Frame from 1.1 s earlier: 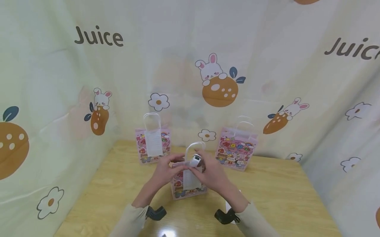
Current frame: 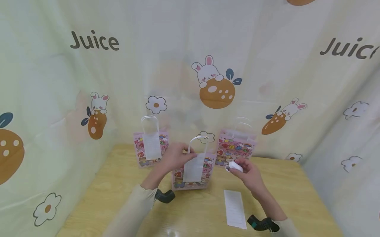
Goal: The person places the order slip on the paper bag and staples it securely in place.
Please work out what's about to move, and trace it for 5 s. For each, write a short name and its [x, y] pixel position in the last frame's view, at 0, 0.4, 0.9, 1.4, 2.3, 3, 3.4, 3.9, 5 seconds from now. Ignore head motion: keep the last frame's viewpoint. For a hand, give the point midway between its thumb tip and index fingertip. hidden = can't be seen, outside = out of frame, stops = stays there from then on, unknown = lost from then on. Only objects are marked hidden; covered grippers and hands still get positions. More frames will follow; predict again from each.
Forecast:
pink cartoon paper bag with stapled slip: [193, 171] [195, 157] [196, 147] [194, 148] stops
small white stapler: [235, 167] [241, 171] [250, 174] [254, 174] [257, 180] [262, 185] [263, 186] stops
left hand: [202, 155] [202, 140] [202, 131] [201, 134] [194, 139] [191, 176] [196, 186] [207, 169] [228, 145]
right hand: [237, 165] [244, 168] [251, 170] [255, 171] [260, 178] [265, 182] [266, 183] [263, 180] [245, 188]

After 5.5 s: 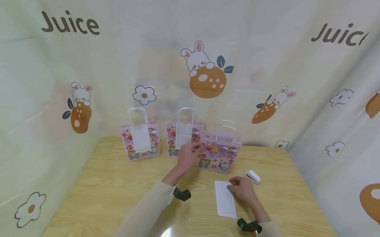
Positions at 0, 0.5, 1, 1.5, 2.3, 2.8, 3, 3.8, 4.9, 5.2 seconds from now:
pink cartoon paper bag: [218, 155] [217, 158] [217, 159] [217, 159] [217, 159] [217, 159] [217, 159] [215, 162] [196, 173] [196, 173]
white paper order slip: [226, 199] [226, 199] [223, 204] [221, 204] [221, 188] [217, 159] [218, 158] [219, 159] [198, 169] [198, 169]
left hand: [209, 144] [204, 156] [218, 184] [221, 188] [221, 173] [218, 147] [218, 146] [217, 143] [198, 156] [198, 156]
right hand: [234, 182] [233, 184] [235, 181] [240, 178] [244, 165] [242, 146] [237, 144] [233, 148] [216, 158] [235, 158]

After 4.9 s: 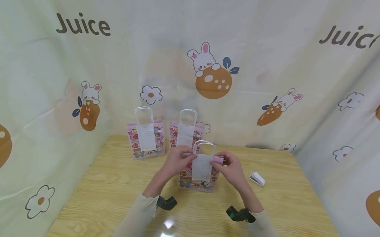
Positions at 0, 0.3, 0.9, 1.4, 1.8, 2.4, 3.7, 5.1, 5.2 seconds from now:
small white stapler: [257, 179] [257, 179] [258, 178] [258, 179] [258, 175] [234, 159] [203, 155] stops
left hand: [202, 156] [202, 156] [202, 156] [202, 157] [202, 157] [201, 156] [202, 156] [210, 156] [209, 155]
right hand: [220, 159] [239, 159] [261, 175] [260, 177] [260, 171] [236, 158] [205, 154] stops

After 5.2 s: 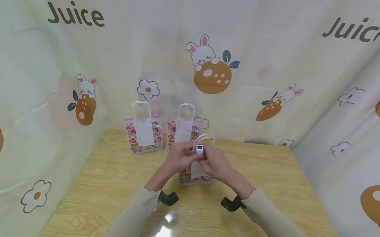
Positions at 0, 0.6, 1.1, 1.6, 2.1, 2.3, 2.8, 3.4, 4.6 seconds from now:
pink cartoon paper bag: [196, 167] [197, 166] [199, 167] [204, 165] [217, 157] [222, 155] [226, 152] [223, 150] [223, 149]
small white stapler: [200, 150] [202, 151] [232, 158] [237, 172] [236, 181] [236, 183] [248, 180] [250, 180] [236, 177]
white paper order slip: [198, 167] [198, 166] [201, 163] [206, 161] [219, 153] [224, 151] [228, 147] [224, 146] [225, 145]
left hand: [208, 152] [205, 152] [206, 151] [212, 149] [226, 140] [231, 137] [235, 135] [232, 134] [201, 149]
right hand: [204, 153] [204, 149] [229, 155] [236, 171] [235, 178] [237, 178] [249, 175] [252, 175] [238, 172]

